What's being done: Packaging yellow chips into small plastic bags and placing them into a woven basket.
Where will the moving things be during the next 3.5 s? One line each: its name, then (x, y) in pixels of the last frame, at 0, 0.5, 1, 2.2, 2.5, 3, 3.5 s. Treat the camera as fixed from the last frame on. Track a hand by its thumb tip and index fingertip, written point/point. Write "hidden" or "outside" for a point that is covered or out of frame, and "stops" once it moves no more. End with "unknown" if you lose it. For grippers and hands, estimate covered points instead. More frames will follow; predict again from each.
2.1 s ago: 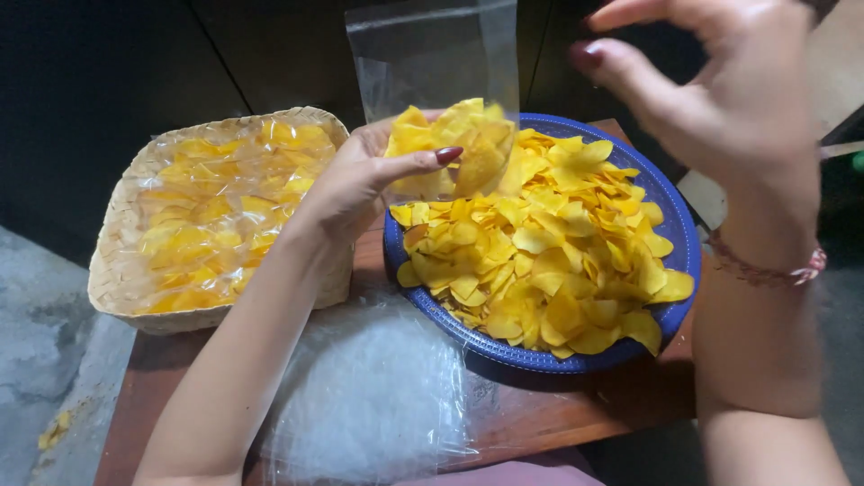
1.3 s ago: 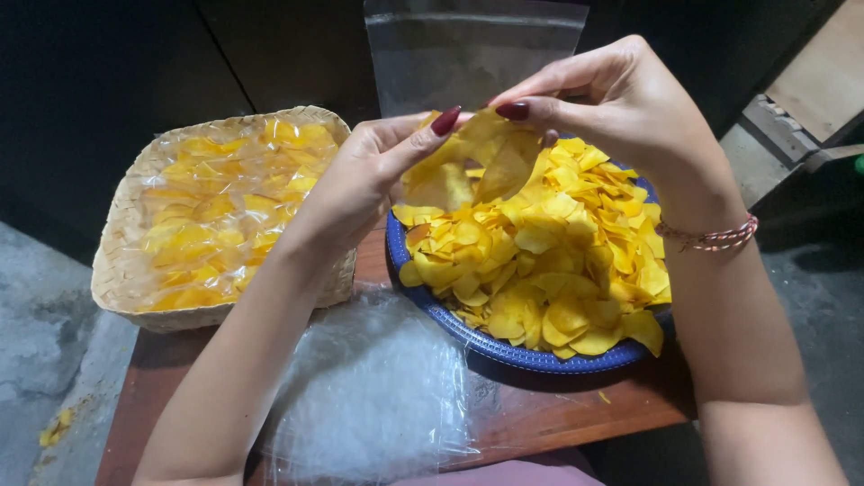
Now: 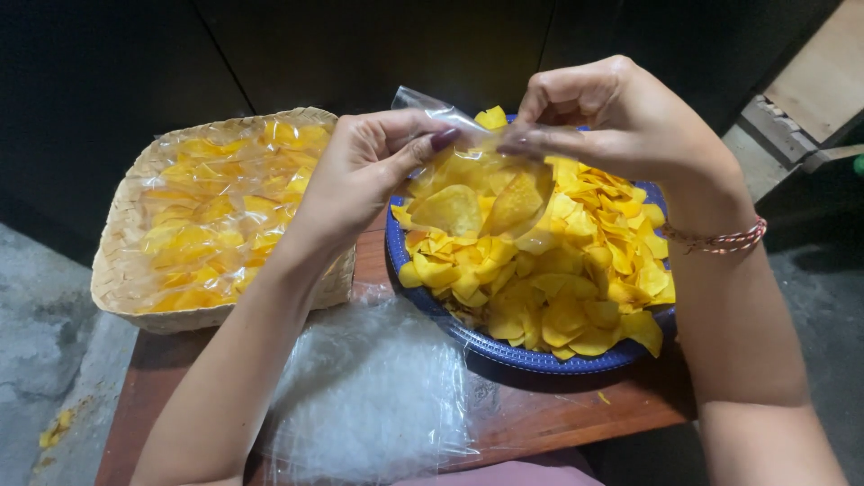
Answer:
clear bag filled with chips: (478, 182) (482, 165) (482, 159) (466, 103) (450, 160) (462, 103) (364, 50)
left hand: (449, 140)/(469, 135) (436, 118)/(461, 124) (449, 140)/(463, 120) (367, 92)/(414, 97) (431, 131)/(447, 141) (350, 88)/(362, 54) (318, 69)/(298, 46)
right hand: (512, 155)/(515, 153) (510, 131)/(509, 125) (520, 132)/(505, 111) (521, 120)/(517, 86) (502, 165)/(489, 141) (451, 231)/(424, 97) (378, 89)/(370, 12)

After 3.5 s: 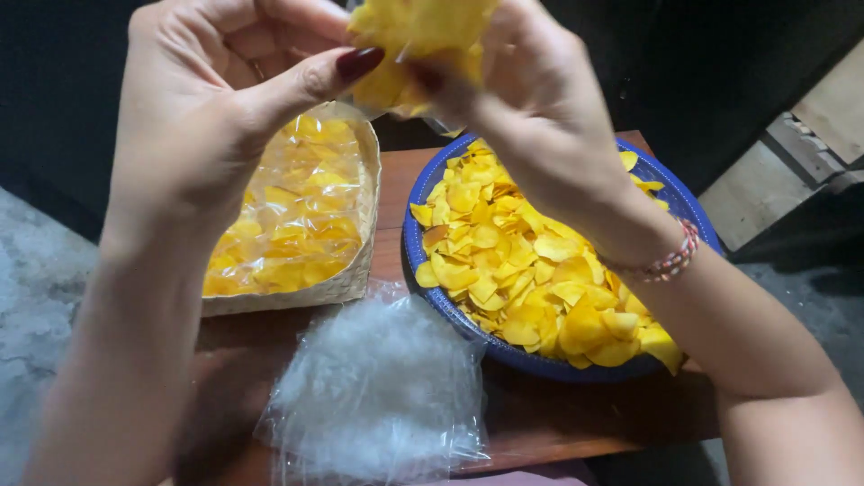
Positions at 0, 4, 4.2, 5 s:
clear bag filled with chips: (416, 47) (221, 125) stops
left hand: (368, 65)/(349, 40) (397, 344)/(399, 343) (378, 268)/(391, 250) (414, 300)/(418, 307)

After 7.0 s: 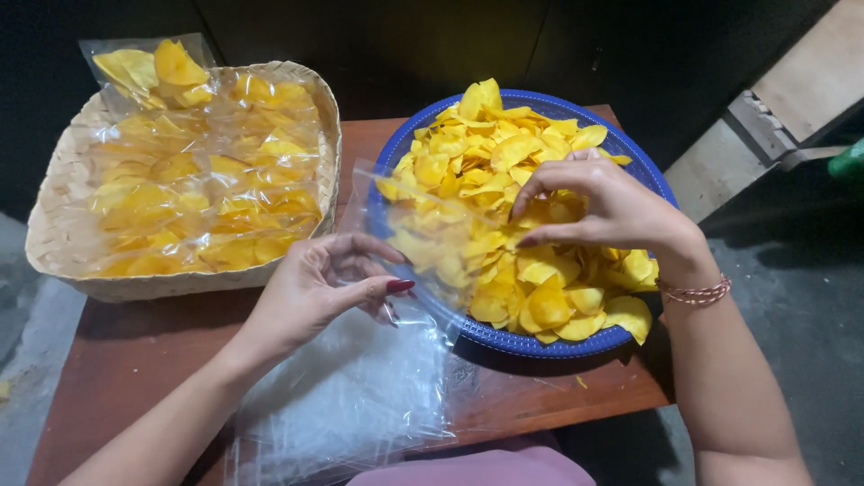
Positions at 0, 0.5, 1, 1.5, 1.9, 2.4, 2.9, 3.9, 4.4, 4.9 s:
small clear plastic bag: (412, 246) (412, 253) (415, 255) (416, 256) (417, 262) (424, 279) (437, 289) (439, 291) (435, 282) (436, 282)
small bunch of yellow chips: hidden hidden hidden hidden (525, 220) (505, 197) (445, 289) (450, 311) (452, 305) (449, 298)
left hand: (401, 290)/(402, 260) (402, 295)/(407, 269) (402, 294)/(407, 273) (404, 298)/(410, 276) (409, 307)/(413, 281) (420, 322)/(425, 292) (433, 336)/(439, 301) (431, 334)/(441, 303) (423, 323)/(436, 288) (426, 328)/(437, 291)
right hand: (523, 251)/(513, 215) (546, 158)/(540, 129) (559, 279)/(516, 221) (555, 315)/(514, 273) (524, 231)/(511, 192) (515, 196)/(530, 137) (454, 284)/(446, 226) (466, 280)/(442, 245) (476, 262)/(461, 250) (485, 254)/(469, 230)

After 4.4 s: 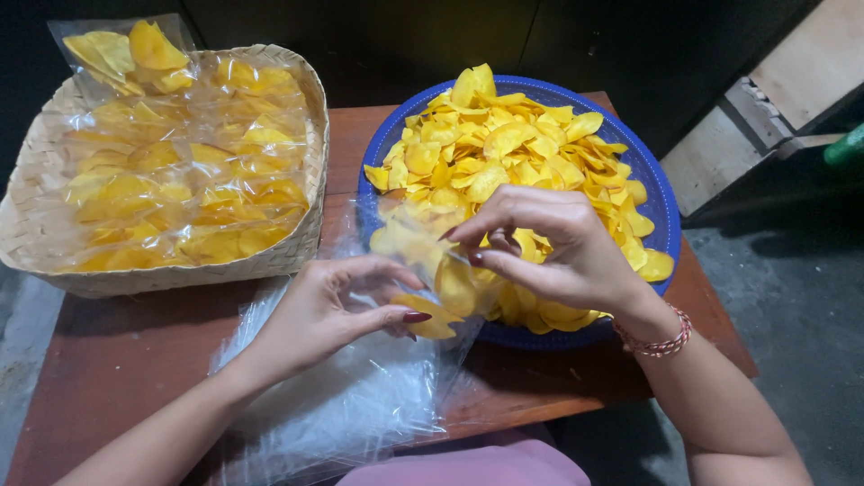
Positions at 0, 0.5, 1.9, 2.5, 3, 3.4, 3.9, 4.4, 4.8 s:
small bunch of yellow chips: (443, 297) (440, 290) (412, 312) (414, 325) (411, 321) (408, 320) (401, 311) stops
left hand: (413, 316)/(426, 280) (417, 321)/(428, 283) (423, 319)/(433, 274) (427, 327)/(440, 285) (422, 319)/(435, 276) (422, 319)/(435, 276) (410, 303)/(424, 263) stops
right hand: (468, 253)/(452, 241) (476, 244)/(460, 220) (466, 298)/(466, 321) (475, 280)/(456, 279) (475, 289)/(466, 298) (487, 302)/(470, 313) (519, 185)/(498, 151) (527, 190)/(511, 177) (540, 187)/(525, 161)

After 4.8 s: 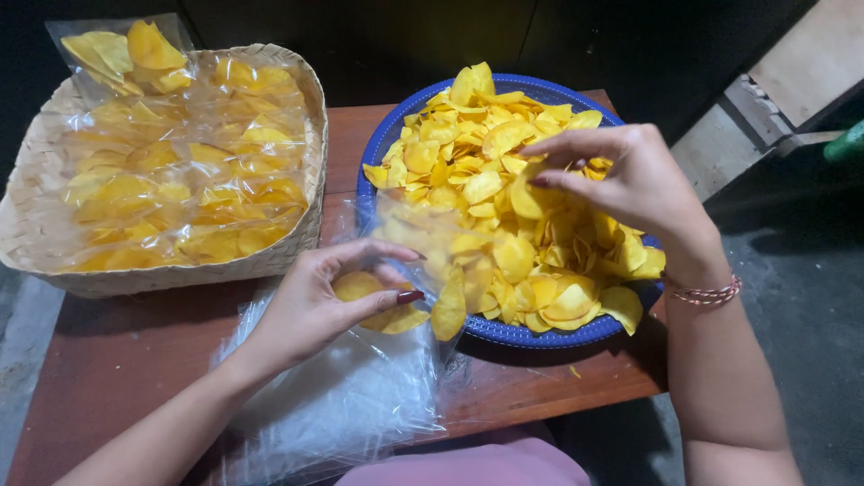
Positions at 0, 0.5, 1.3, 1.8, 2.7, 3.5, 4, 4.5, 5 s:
small clear plastic bag: (410, 267) (413, 273) (413, 280) (417, 286) (429, 249) (432, 258) (442, 258) (438, 266) (441, 266)
small bunch of yellow chips: (398, 305) (401, 310) (399, 316) (399, 327) (409, 235) (398, 256) (401, 263) (402, 273) (404, 266)
yellow chip: (535, 193) (456, 228) (437, 293) (446, 324) (437, 266) hidden hidden hidden hidden
left hand: (407, 296)/(419, 262) (413, 300)/(424, 263) (417, 313)/(430, 267) (423, 321)/(438, 277) (394, 284)/(415, 246) (407, 305)/(427, 242) (413, 312)/(433, 248) (408, 317)/(432, 259) (410, 316)/(433, 263)
right hand: (539, 185)/(524, 159) (480, 238)/(470, 221) (463, 307)/(441, 278) (463, 333)/(444, 311) (465, 259)/(453, 227) (464, 272)/(436, 246) (458, 270)/(430, 246) (454, 290)/(428, 274) (450, 284)/(420, 246)

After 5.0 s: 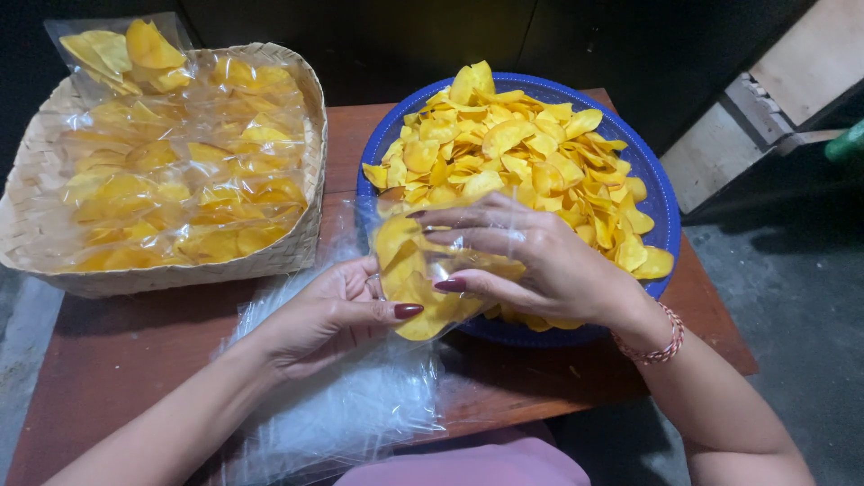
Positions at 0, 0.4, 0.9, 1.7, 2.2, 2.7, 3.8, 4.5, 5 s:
small clear plastic bag: (443, 267) (442, 254) (422, 210) (448, 237) (452, 265) (448, 269) (456, 272) stops
small bunch of yellow chips: (405, 267) (402, 264) (378, 243) (398, 262) (411, 278) (407, 279) (418, 286) stops
yellow chip: hidden hidden hidden (540, 177) (472, 255) (449, 255) (455, 261) (463, 255) (465, 259)
left hand: (411, 317)/(434, 264) (405, 315)/(426, 256) (386, 284)/(399, 223) (402, 306)/(412, 249) (421, 326)/(444, 268) (435, 322)/(450, 280) (441, 322)/(457, 290) (438, 321)/(454, 286) (435, 318)/(449, 282)
right hand: (452, 285)/(421, 247) (485, 241)/(459, 218) (538, 235)/(529, 201) (549, 170)/(550, 158) (462, 247)/(472, 230) (450, 271)/(435, 237) (454, 255)/(470, 255) (481, 225)/(500, 241) (476, 284)/(498, 288)

